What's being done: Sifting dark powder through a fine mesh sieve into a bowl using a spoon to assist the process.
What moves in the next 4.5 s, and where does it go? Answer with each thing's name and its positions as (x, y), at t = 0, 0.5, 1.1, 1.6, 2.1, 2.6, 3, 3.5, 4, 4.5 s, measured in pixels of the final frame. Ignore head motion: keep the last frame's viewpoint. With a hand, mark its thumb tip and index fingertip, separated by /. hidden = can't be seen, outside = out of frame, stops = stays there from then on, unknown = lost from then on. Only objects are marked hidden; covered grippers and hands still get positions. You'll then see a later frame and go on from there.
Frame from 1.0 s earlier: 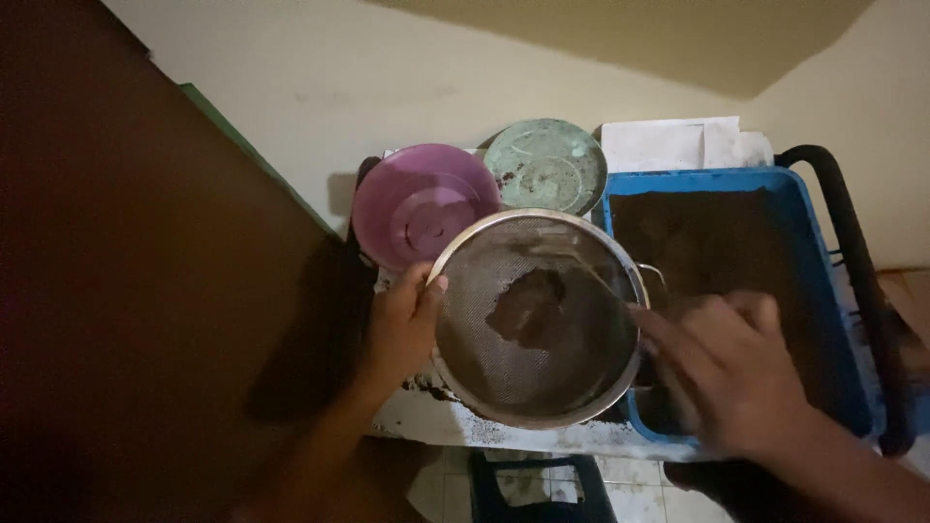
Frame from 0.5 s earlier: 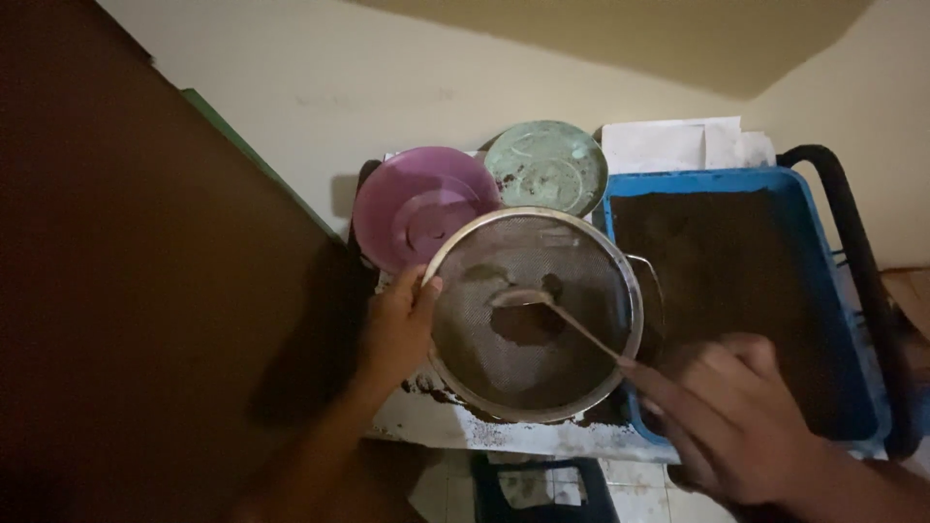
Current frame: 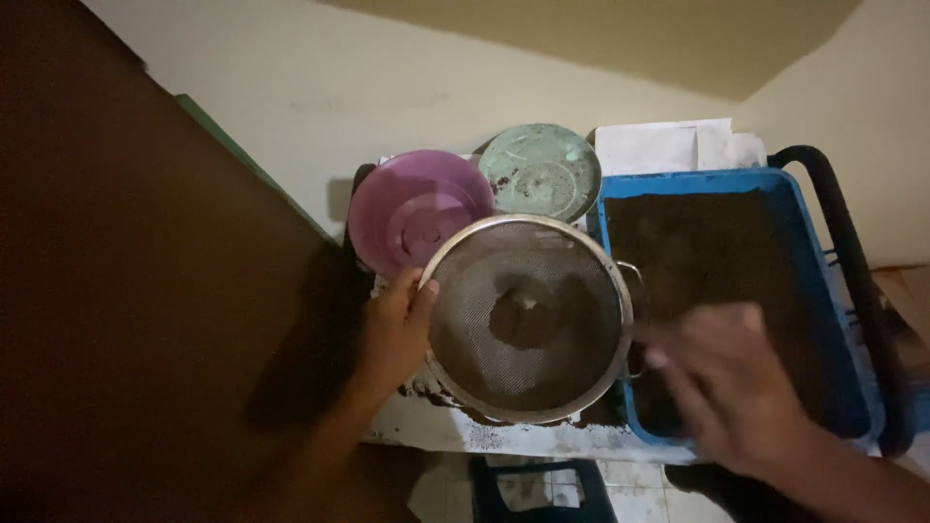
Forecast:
metal spoon: (578, 317) (581, 302) (558, 318) (587, 307) (592, 295) (583, 310) (607, 260) (584, 279) (588, 291) (591, 300)
right hand: (659, 363)/(633, 334) (664, 339)/(641, 311) (639, 382)/(601, 347) (668, 339)/(649, 322) (669, 353)/(650, 325) (672, 371)/(633, 347) (695, 325)/(671, 292) (663, 337)/(637, 305) (671, 344)/(652, 311) (694, 384)/(656, 351)

